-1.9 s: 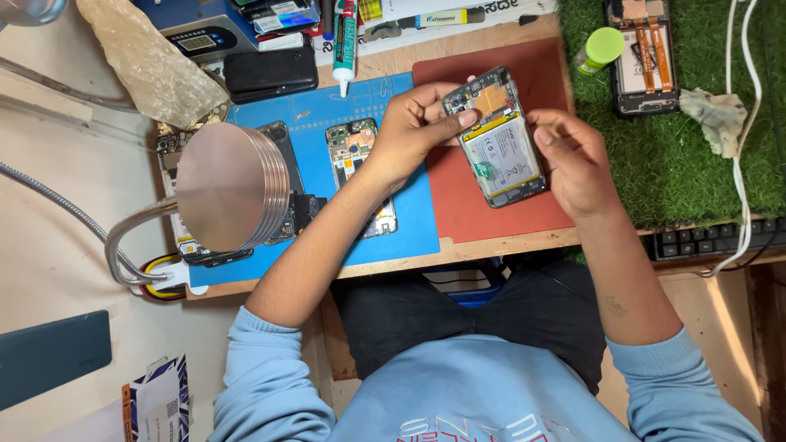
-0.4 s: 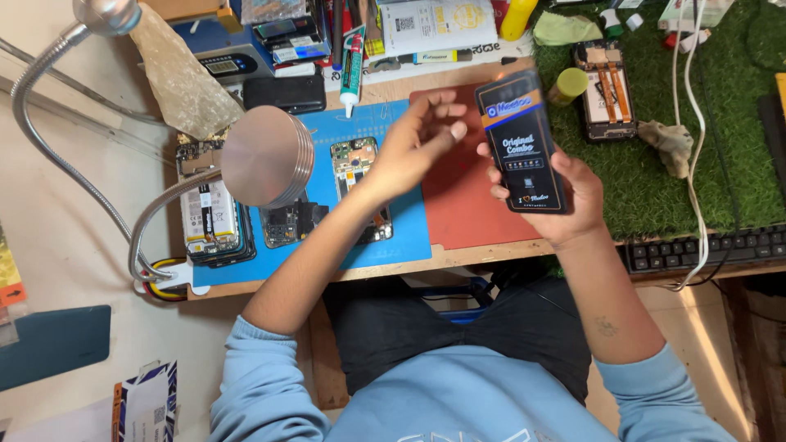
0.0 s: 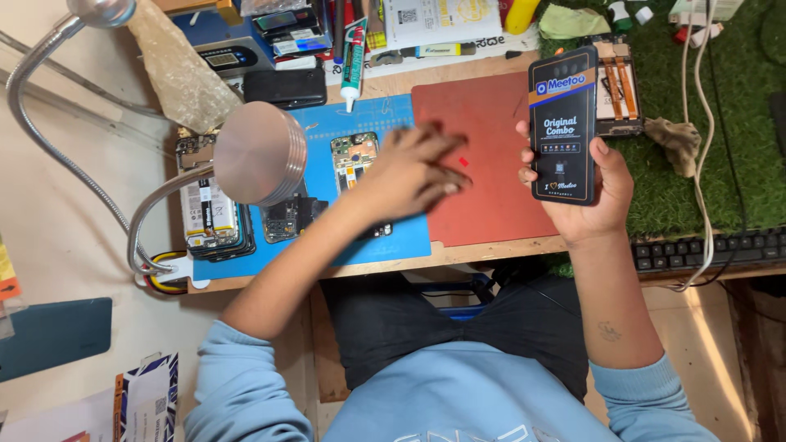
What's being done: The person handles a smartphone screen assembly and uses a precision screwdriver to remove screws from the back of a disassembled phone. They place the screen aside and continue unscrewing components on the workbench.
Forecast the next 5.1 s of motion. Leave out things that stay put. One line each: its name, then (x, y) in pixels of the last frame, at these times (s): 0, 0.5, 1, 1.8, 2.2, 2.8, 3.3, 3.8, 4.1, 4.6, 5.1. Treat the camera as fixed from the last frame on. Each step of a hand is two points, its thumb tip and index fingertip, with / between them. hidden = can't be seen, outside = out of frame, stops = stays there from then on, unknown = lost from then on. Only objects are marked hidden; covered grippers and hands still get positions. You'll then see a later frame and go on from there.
smartphone with labeled screen and open back: (562, 126) (556, 140) (553, 147) (549, 145) (550, 144) (546, 144) stops
left hand: (452, 196)/(461, 185) (453, 168)/(466, 151) (454, 171)/(457, 158) (458, 170)/(456, 156) (458, 170)/(450, 162) (451, 168)/(447, 161) (448, 175)/(454, 163) (446, 171)/(453, 161) (446, 169)/(449, 163) (463, 275)/(482, 273) (325, 330)/(323, 320)
right hand: (603, 143)/(551, 107) (589, 154)/(550, 120) (584, 160)/(547, 128) (580, 160)/(545, 127) (579, 160)/(548, 127) (575, 161)/(548, 125) (573, 163)/(547, 131) stops

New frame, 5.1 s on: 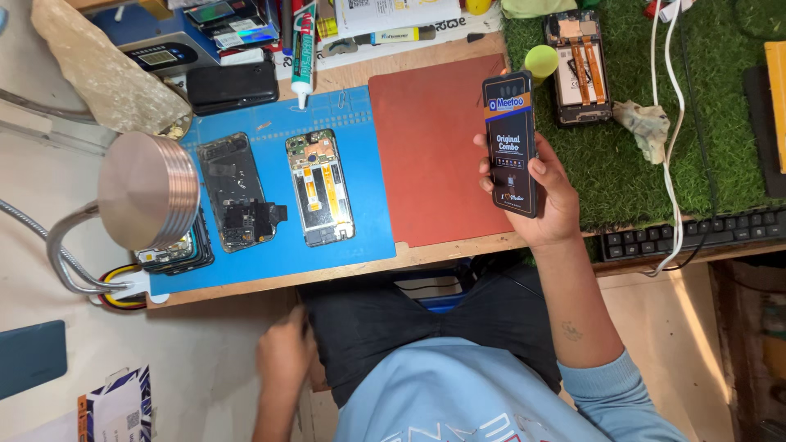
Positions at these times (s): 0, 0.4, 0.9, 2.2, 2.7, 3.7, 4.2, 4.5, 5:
smartphone with labeled screen and open back: (511, 144) (497, 155) (483, 146) (467, 150) (472, 153) (474, 156) stops
small black pry tool: (475, 37) (475, 37) (475, 37) (481, 24) (508, 149) (502, 158) (500, 162) (498, 166) (497, 168)
left hand: (303, 333)/(302, 323) (367, 341)/(362, 330) (484, 161)/(494, 112) (469, 152)/(477, 118) (481, 166)/(482, 110) (486, 171)/(481, 98) (490, 173)/(484, 109) (491, 177)/(482, 109) (492, 180)/(483, 109)
right hand: (537, 162)/(515, 130) (511, 180)/(504, 131) (488, 174)/(494, 127) (483, 29)/(487, 19) (517, 156)/(516, 150) (507, 159)/(513, 159) (505, 163)/(511, 160) stops

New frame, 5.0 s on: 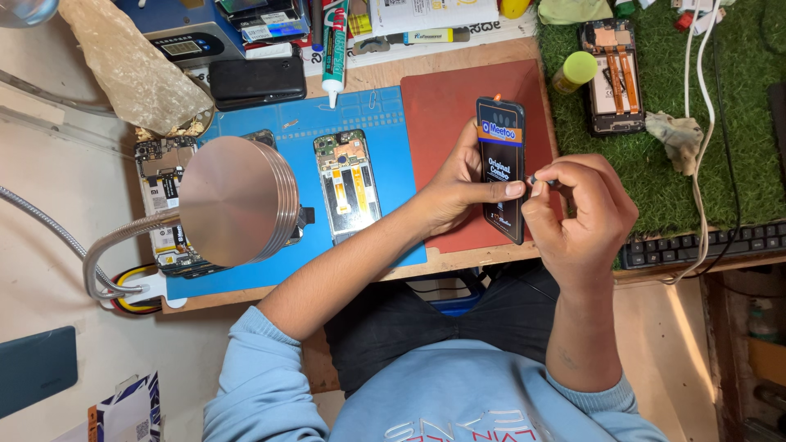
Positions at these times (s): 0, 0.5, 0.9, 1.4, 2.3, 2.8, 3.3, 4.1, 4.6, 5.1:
smartphone with labeled screen and open back: (501, 169) (503, 171) (504, 170) (505, 171) (505, 170) (505, 170) (506, 170) (493, 150) (487, 143) (488, 134)
small black pry tool: (532, 180) (534, 182) (534, 181) (534, 181) (534, 182) (534, 182) (534, 182) (527, 88) (502, 62) (519, 49)
left hand: (518, 191)/(509, 118) (520, 192)/(507, 108) (520, 192)/(508, 106) (521, 192)/(511, 109) (520, 191)/(509, 109) (521, 193)/(510, 110) (520, 191)/(512, 117) (517, 169)/(489, 116) (512, 164)/(480, 117) (480, 129)/(474, 104)
right hand: (538, 179)/(545, 178) (538, 181)/(545, 179) (541, 181)/(547, 179) (540, 180)/(547, 179) (539, 179)/(547, 179) (538, 179)/(547, 179) (538, 179)/(548, 179) (533, 100)/(531, 88) (534, 76)/(521, 57) (499, 156)/(503, 143)

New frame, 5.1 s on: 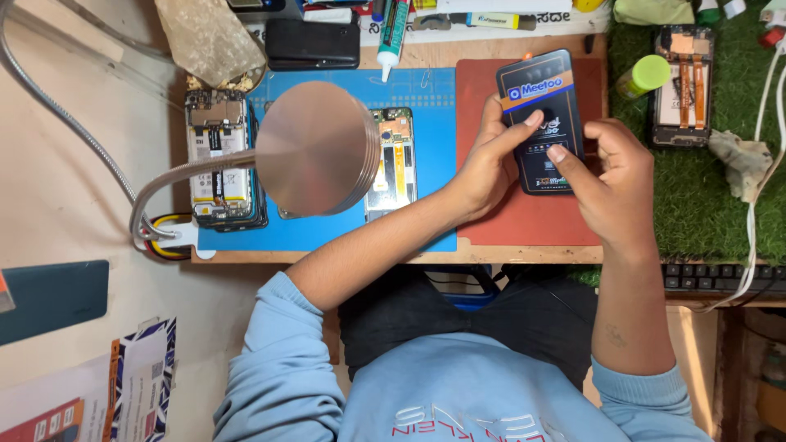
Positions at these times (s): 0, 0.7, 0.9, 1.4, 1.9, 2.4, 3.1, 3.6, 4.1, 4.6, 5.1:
smartphone with labeled screen and open back: (543, 123) (550, 128) (531, 122) (517, 146) (514, 151) (516, 156) (518, 154) stops
black motherboard cover: (331, 185) (331, 185) (326, 180) (312, 167) (304, 176) (469, 135) (489, 140) (486, 141) (489, 141) (492, 144) (486, 141)
left hand: (535, 116)/(531, 90) (505, 122)/(472, 85) (369, 183)/(375, 143) (271, 194)/(305, 151) (284, 205)/(301, 167) (456, 145)/(472, 96) (462, 169)/(488, 122) (464, 167)/(476, 131) (462, 166)/(476, 131) (478, 181)/(480, 133) (463, 184)/(465, 130)
right hand: (551, 146)/(557, 134) (571, 153)/(590, 141) (569, 149)/(569, 140) (537, 182)/(527, 164) (530, 191)/(520, 164) (511, 156)/(516, 113) (506, 145)/(507, 131) (504, 145)/(504, 134) (515, 147)/(518, 138) (508, 151)/(506, 141) (493, 162)/(496, 148)

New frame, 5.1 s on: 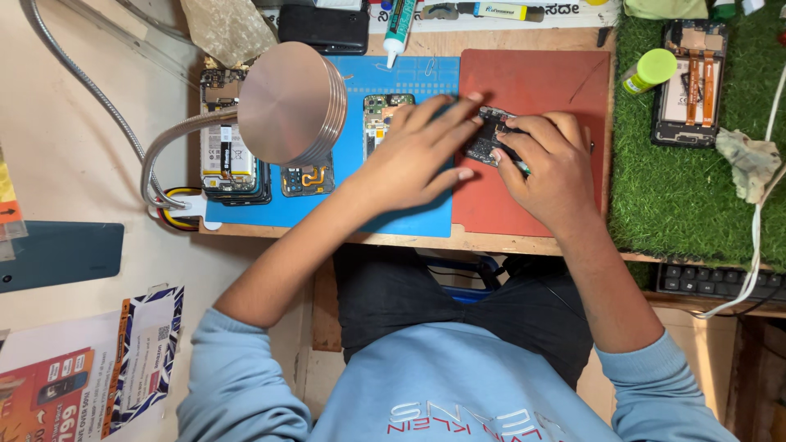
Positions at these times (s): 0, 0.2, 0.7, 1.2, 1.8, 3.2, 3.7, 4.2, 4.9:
smartphone with labeled screen and open back: (522, 144) (518, 143) (512, 142) (513, 145) (510, 141) (504, 143) (507, 142) (502, 153) (502, 153)
black motherboard cover: (495, 136) (487, 134) (472, 137) (470, 140) (472, 135) (482, 142) stops
left hand: (468, 173)/(473, 121) (416, 160)/(411, 129) (318, 186)/(312, 170) (308, 202)/(299, 180) (281, 189)/(277, 173) unknown
right hand: (499, 155)/(503, 141) (499, 154)/(502, 141) (466, 161)/(475, 125) (466, 164)/(476, 124) (490, 150)/(489, 129) (511, 150)/(504, 136) (515, 149)/(508, 136) (515, 140)/(517, 122) (587, 144)/(545, 154)

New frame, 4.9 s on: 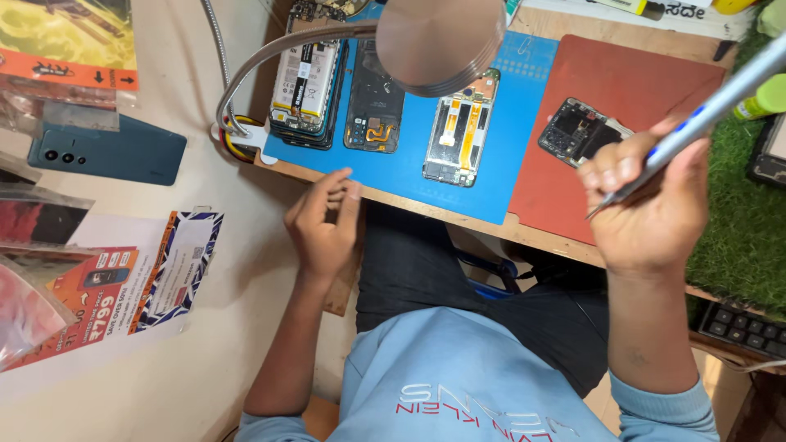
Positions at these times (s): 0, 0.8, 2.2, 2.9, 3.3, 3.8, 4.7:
silver precision screwdriver: (694, 126) (646, 170) (650, 168) (656, 173) (663, 176) (649, 179) (638, 157)
left hand: (354, 185)/(347, 169) (348, 136)/(347, 125) (397, 144)/(359, 107) (398, 144)/(377, 129) (403, 147)/(380, 128) (405, 146)/(380, 124) (372, 118)/(370, 103)
right hand: (705, 152)/(655, 155) (675, 175)/(608, 195) (628, 181)/(624, 177) (628, 191)/(619, 171) (634, 193)/(616, 164) (616, 199)/(607, 159) (602, 183)/(603, 166)

